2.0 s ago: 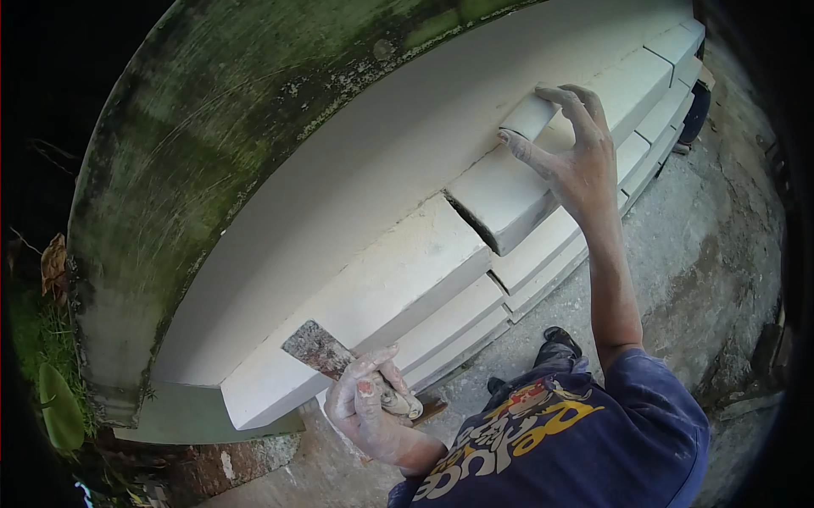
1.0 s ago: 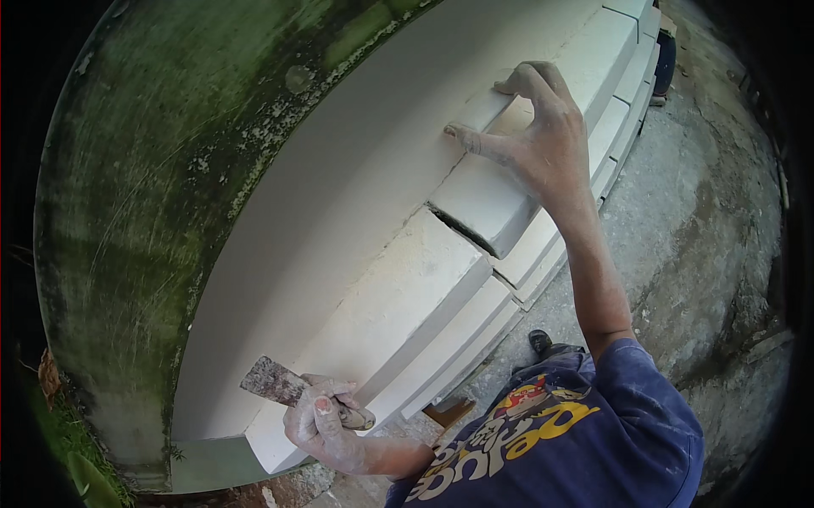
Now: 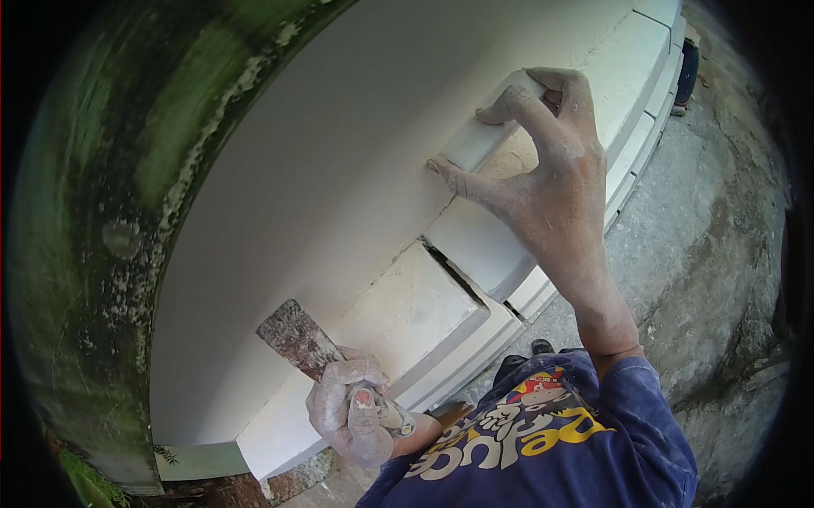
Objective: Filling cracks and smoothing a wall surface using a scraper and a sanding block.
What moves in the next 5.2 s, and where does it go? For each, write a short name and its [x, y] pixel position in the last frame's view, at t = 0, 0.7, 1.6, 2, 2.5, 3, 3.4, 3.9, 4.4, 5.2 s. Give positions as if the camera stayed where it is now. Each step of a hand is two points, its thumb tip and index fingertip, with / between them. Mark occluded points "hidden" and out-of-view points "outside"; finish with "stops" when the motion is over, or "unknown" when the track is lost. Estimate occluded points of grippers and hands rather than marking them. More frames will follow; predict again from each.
metal putty scraper: [333, 366] [337, 370] [333, 366] [331, 371] [337, 365] [337, 367] [337, 373] [334, 375] [336, 380] [332, 387]
folded sandpaper block: [486, 127] [465, 157] [453, 172] [469, 153] [460, 156] [551, 77] [482, 119] [446, 147] [475, 167] [423, 230]
left hand: [367, 386]/[375, 373] [367, 400]/[379, 383] [365, 396]/[381, 380] [355, 404]/[371, 383] [372, 394]/[382, 377] [370, 393]/[380, 378] [372, 396]/[381, 378] [364, 400]/[380, 385] [370, 405]/[384, 389] [373, 411]/[378, 400]
right hand: [445, 182]/[486, 135] [443, 189]/[479, 145] [432, 211]/[462, 170] [447, 190]/[481, 151] [429, 207]/[458, 170] [499, 101]/[548, 53] [463, 149]/[508, 95] [444, 176]/[478, 143] [502, 129]/[513, 106] [421, 287]/[445, 239]

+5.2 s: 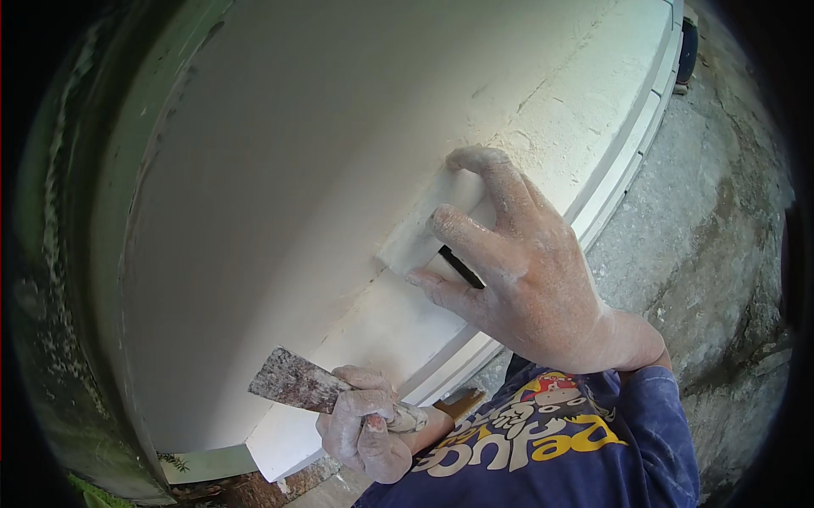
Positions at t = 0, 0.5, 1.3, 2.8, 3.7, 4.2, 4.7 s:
metal putty scraper: [336, 395] [339, 389] [342, 392] [403, 462] [501, 319] [494, 312] [496, 310]
folded sandpaper block: [425, 222] [508, 79] [397, 25] [277, 146] [411, 126] [508, 64] [531, 66]
left hand: [380, 420]/[385, 406] [381, 413]/[389, 399] [379, 414]/[390, 398] [432, 465]/[433, 447] [496, 334]/[493, 330] [503, 303]/[499, 302] [496, 302]/[492, 303]
right hand: [425, 284]/[449, 232] [487, 124]/[529, 46] [411, 50]/outside [283, 206]/[262, 144] [412, 166]/[446, 109] [516, 81]/[538, 37] [531, 65]/[574, 7]

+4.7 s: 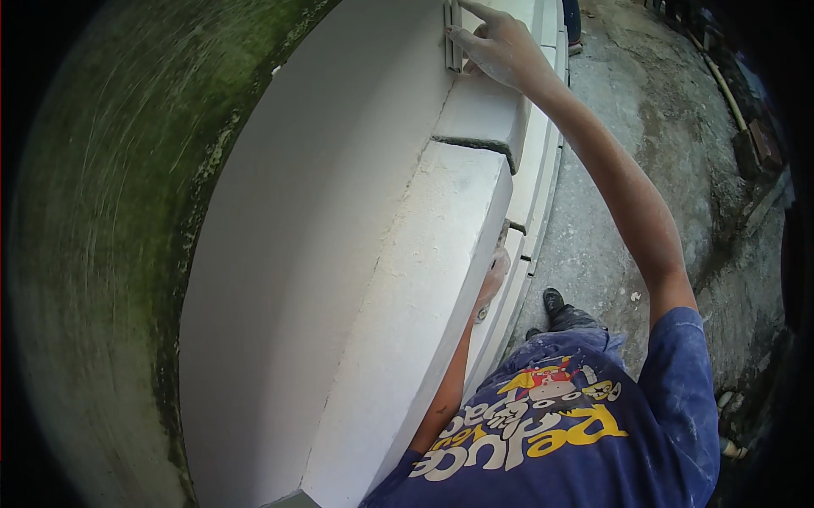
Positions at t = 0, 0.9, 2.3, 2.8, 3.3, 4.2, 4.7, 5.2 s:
metal putty scraper: [495, 269] [482, 305] [484, 265] [480, 260] [485, 262] [485, 272] [491, 233] [554, 180]
folded sandpaper block: [453, 36] [440, 72] hidden hidden hidden hidden [459, 49] [553, 46]
left hand: [491, 262]/[488, 266] [472, 273]/[466, 271] [485, 248]/[489, 260] [489, 246]/[491, 260] [488, 247]/[490, 261] [487, 255]/[492, 266] [495, 253]/[496, 249] [581, 168]/[578, 175]
right hand: [453, 35]/outside [436, 92]/[451, 44] [393, 40]/[385, 48] [394, 17]/[411, 29] [403, 15]/[427, 25] [432, 7]/outside [462, 22]/[471, 3] [560, 44]/[551, 19]

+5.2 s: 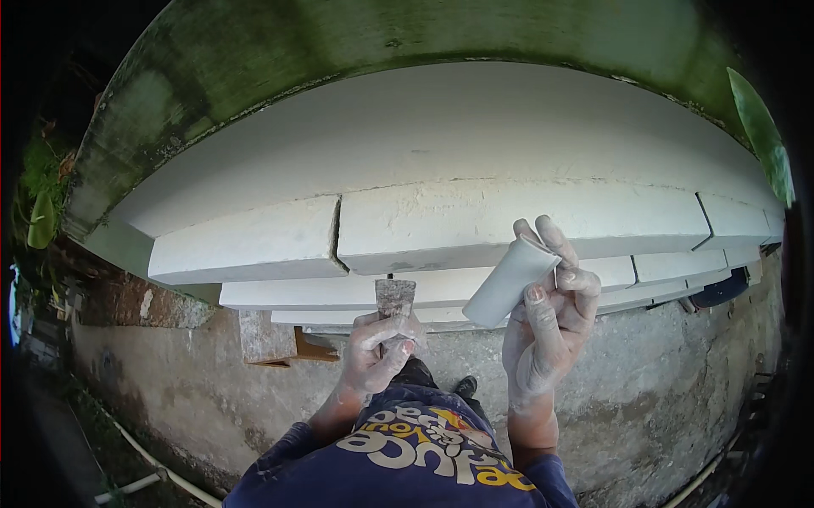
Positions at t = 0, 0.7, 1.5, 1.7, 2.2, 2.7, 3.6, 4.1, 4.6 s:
metal putty scraper: [394, 317] [490, 223] [582, 270] [588, 264] stops
folded sandpaper block: [511, 282] [531, 247] [336, 174] [353, 175] [434, 167] [384, 166] [392, 161] [440, 158] [423, 156]
left hand: [413, 342]/[418, 341] [532, 261]/[524, 229] [373, 175]/[317, 187] [375, 165]/[322, 181] [466, 161]/[384, 162] [427, 160]/[354, 168] [434, 152]/[351, 174] [461, 160]/[397, 164] [468, 152]/[391, 158]
right hand: [530, 291]/[559, 271] [553, 286]/[529, 243] [601, 273]/[595, 263] [604, 268]/[597, 261] stops

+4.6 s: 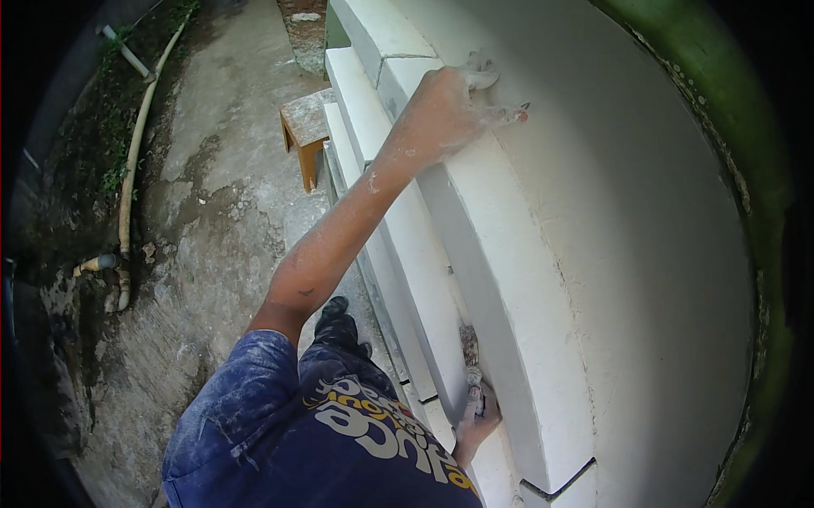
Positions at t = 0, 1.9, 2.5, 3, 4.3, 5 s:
left hand: [523, 127]/[489, 81] [504, 51]/[473, 40] [490, 30]/[466, 23] [498, 55]/[479, 43] [472, 25]/[465, 38] [500, 44]/[488, 30]
right hand: [478, 391]/[481, 385] [475, 381]/[480, 378] [463, 382]/[470, 376] stops

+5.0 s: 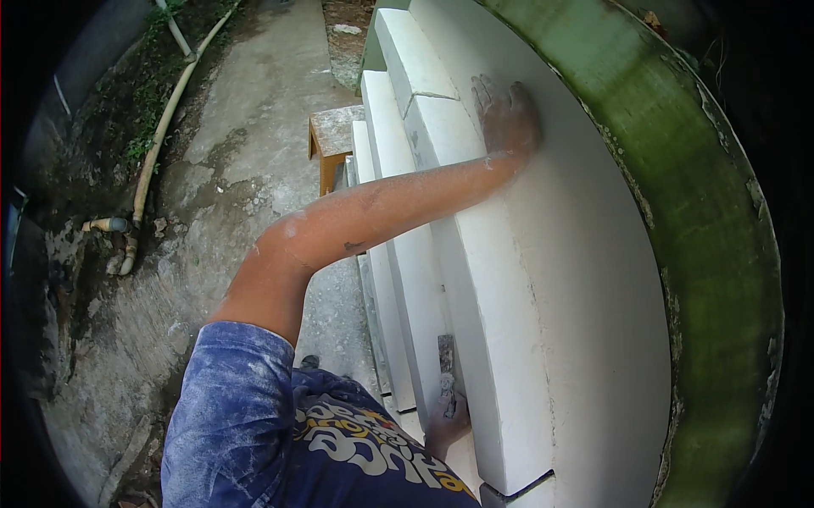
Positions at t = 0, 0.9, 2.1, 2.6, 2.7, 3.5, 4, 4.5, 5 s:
left hand: [515, 93]/[507, 79] [515, 85]/[492, 70] [522, 94]/[517, 82] [510, 91]/[485, 84] [507, 78]/[487, 72] [529, 98]/[516, 79] [512, 69]/[499, 58] [497, 74]/[486, 69] [490, 75]/[466, 62]

